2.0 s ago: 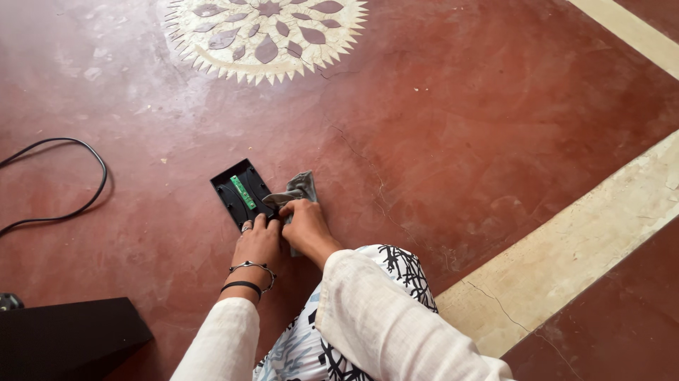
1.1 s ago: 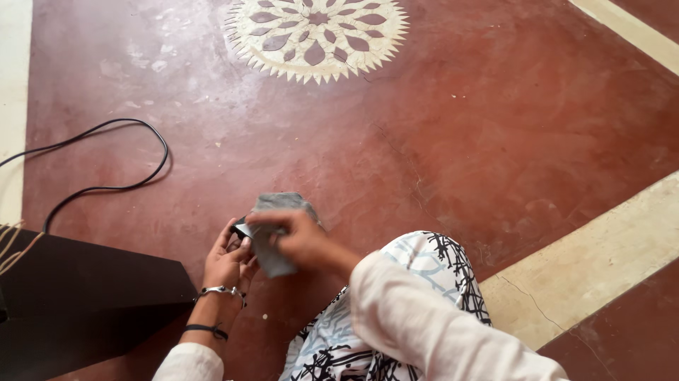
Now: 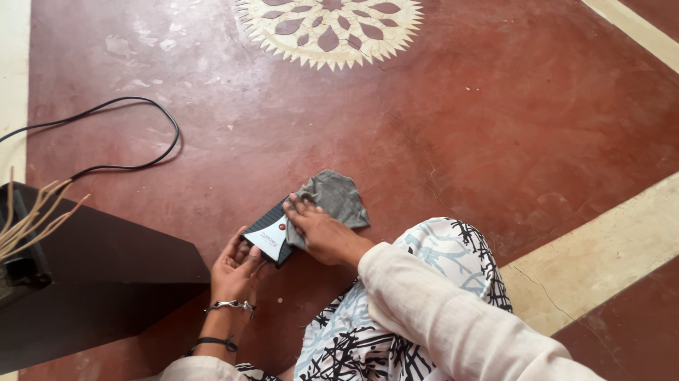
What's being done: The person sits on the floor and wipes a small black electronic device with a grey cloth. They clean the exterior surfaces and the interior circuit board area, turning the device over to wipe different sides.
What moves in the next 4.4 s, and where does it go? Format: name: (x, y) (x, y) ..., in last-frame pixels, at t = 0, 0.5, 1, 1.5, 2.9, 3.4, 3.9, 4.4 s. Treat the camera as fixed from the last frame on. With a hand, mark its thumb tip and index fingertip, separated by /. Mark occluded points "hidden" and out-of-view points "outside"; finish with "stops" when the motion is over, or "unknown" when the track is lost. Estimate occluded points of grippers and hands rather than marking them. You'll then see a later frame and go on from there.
small black device panel with green circuit board: (276, 231) (273, 233) (278, 229) (284, 225) (245, 220) (240, 222) (260, 217) (240, 211)
grey cloth: (327, 203) (315, 211) (289, 222) (332, 198) (282, 207) (278, 209) (309, 193) (265, 191)
left hand: (258, 248)/(248, 227) (253, 247)/(243, 225) (263, 247)/(253, 217) (262, 240)/(251, 217) (239, 234)/(234, 223) (243, 233)/(234, 221) (244, 232)/(232, 218) (245, 234)/(228, 213)
right hand: (302, 228)/(287, 201) (311, 241)/(275, 221) (285, 266)/(242, 244) (301, 211)/(308, 186) (264, 249)/(253, 214) (260, 247)/(247, 217) (286, 211)/(280, 191) (262, 242)/(247, 194)

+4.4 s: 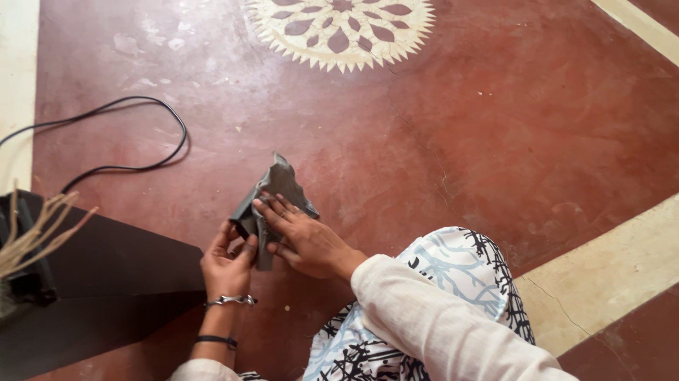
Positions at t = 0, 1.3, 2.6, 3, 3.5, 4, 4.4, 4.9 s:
small black device panel with green circuit board: (248, 215) (269, 213) (262, 218) (262, 224) (261, 231) (257, 220) stops
grey cloth: (276, 196) (297, 180) (287, 199) (269, 210) (282, 193) (276, 191) (270, 206) (268, 198)
left hand: (254, 238)/(237, 217) (263, 242)/(255, 213) (246, 240)/(240, 224) (266, 241)/(253, 228) (269, 232)/(263, 223) (262, 229)/(256, 224) (260, 232)/(251, 228) (266, 232)/(257, 215)
right hand: (271, 248)/(258, 199) (295, 209)/(272, 179) (294, 211)/(284, 168) (266, 236)/(232, 226) (289, 215)/(260, 190) (296, 206)/(260, 185) (273, 234)/(240, 214) (281, 214)/(269, 182)

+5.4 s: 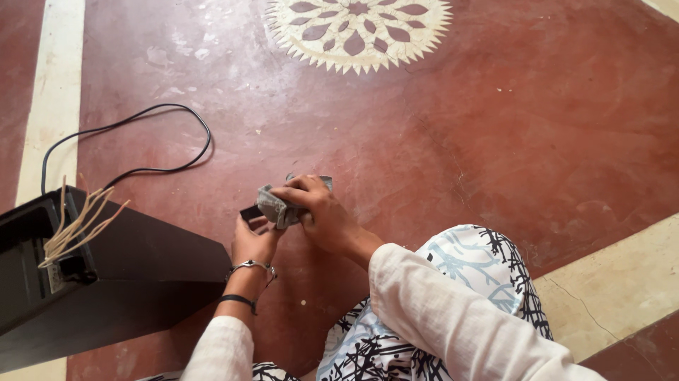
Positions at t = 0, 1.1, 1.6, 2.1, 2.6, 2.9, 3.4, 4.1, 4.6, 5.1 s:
small black device panel with green circuit board: (256, 213) (304, 181) (291, 210) (273, 207) (270, 206) (272, 204) (276, 205) (274, 203) (277, 204) (280, 200)
grey cloth: (283, 202) (294, 203) (315, 195) (308, 208) (274, 226) (282, 222) (314, 194) (297, 210) (303, 216) (289, 214)
left hand: (284, 223)/(261, 212) (282, 229)/(268, 218) (273, 229)/(271, 213) (254, 206)/(238, 190) (244, 215)/(230, 195) (247, 221)/(230, 203) (258, 219)/(236, 201) (263, 218)/(249, 198) (262, 218)/(234, 196) (263, 219)/(244, 197)
right hand: (308, 214)/(276, 191) (297, 234)/(270, 209) (328, 210)/(311, 189) (314, 227)/(301, 221) (276, 241)/(256, 226) (288, 232)/(269, 216) (329, 195)/(322, 185) (305, 222)/(287, 216) (310, 224)/(296, 215) (293, 217)/(282, 203)

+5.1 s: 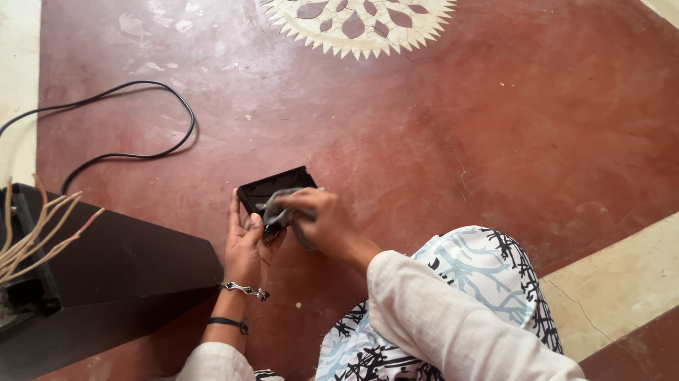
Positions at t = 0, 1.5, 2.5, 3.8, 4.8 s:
small black device panel with green circuit board: (275, 195) (275, 202) (286, 208) (269, 209) (256, 200)
grey cloth: (285, 212) (313, 208) (317, 185) (295, 190) (272, 203)
left hand: (256, 216)/(234, 191) (257, 218)/(233, 194) (270, 222)/(248, 197) (258, 219)/(240, 196) (236, 219)/(226, 203)
right hand: (290, 215)/(278, 200) (315, 212)/(304, 203) (335, 188)/(327, 178) (297, 212)/(297, 187) (287, 239)/(260, 224)

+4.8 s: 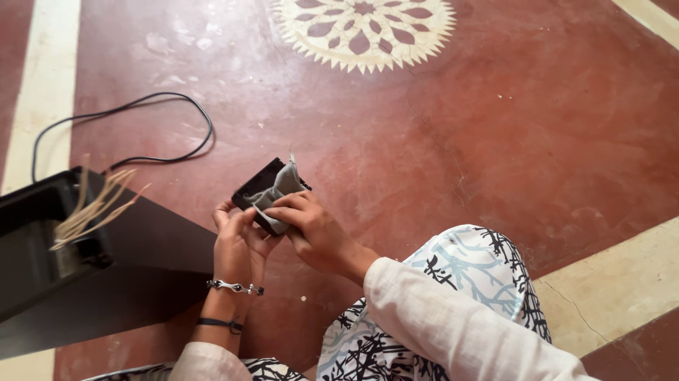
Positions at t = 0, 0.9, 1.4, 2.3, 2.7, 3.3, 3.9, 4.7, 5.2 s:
small black device panel with green circuit board: (265, 193) (260, 208) (255, 210) (258, 206) (254, 204) (259, 199) (255, 207) stops
grey cloth: (279, 194) (266, 220) (284, 216) (279, 219) (299, 213) (241, 221) (288, 195) (291, 192) (296, 187)
left hand: (246, 208)/(237, 195) (207, 209)/(237, 186) (204, 218)/(229, 193) (195, 215)/(229, 185) (191, 214)/(225, 187) (196, 211)/(223, 185) (193, 212)/(227, 186) (198, 212)/(232, 186) (198, 213)/(233, 188)
right hand: (292, 227)/(268, 212) (287, 256)/(257, 245) (288, 207)/(277, 203) (301, 231)/(288, 227) (292, 214)/(290, 207) (241, 249)/(217, 220) (306, 210)/(279, 204) (293, 228)/(263, 225) (305, 205)/(285, 207)

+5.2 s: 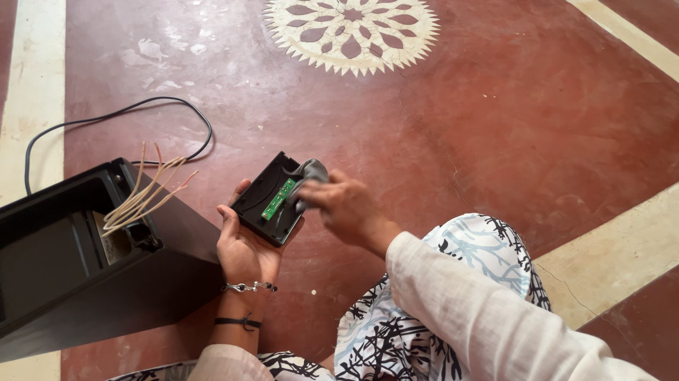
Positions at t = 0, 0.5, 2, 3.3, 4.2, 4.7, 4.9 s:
small black device panel with green circuit board: (274, 199) (272, 196) (274, 202) (278, 214) (289, 221) (279, 225) (282, 227)
grey cloth: (308, 180) (315, 173) (330, 178) (300, 192) (340, 205) (317, 202) (318, 200)
left hand: (216, 206)/(248, 181) (211, 207)/(245, 179) (231, 201)/(249, 185) (237, 207)/(255, 195) (253, 217)/(260, 207) (266, 226)/(237, 222) (281, 230)/(249, 215)
right hand: (317, 197)/(297, 199) (324, 192)/(306, 172) (342, 167)/(326, 150) (333, 198)/(313, 196) (347, 176)/(339, 181) (328, 180)/(316, 182) (332, 174)/(317, 175)

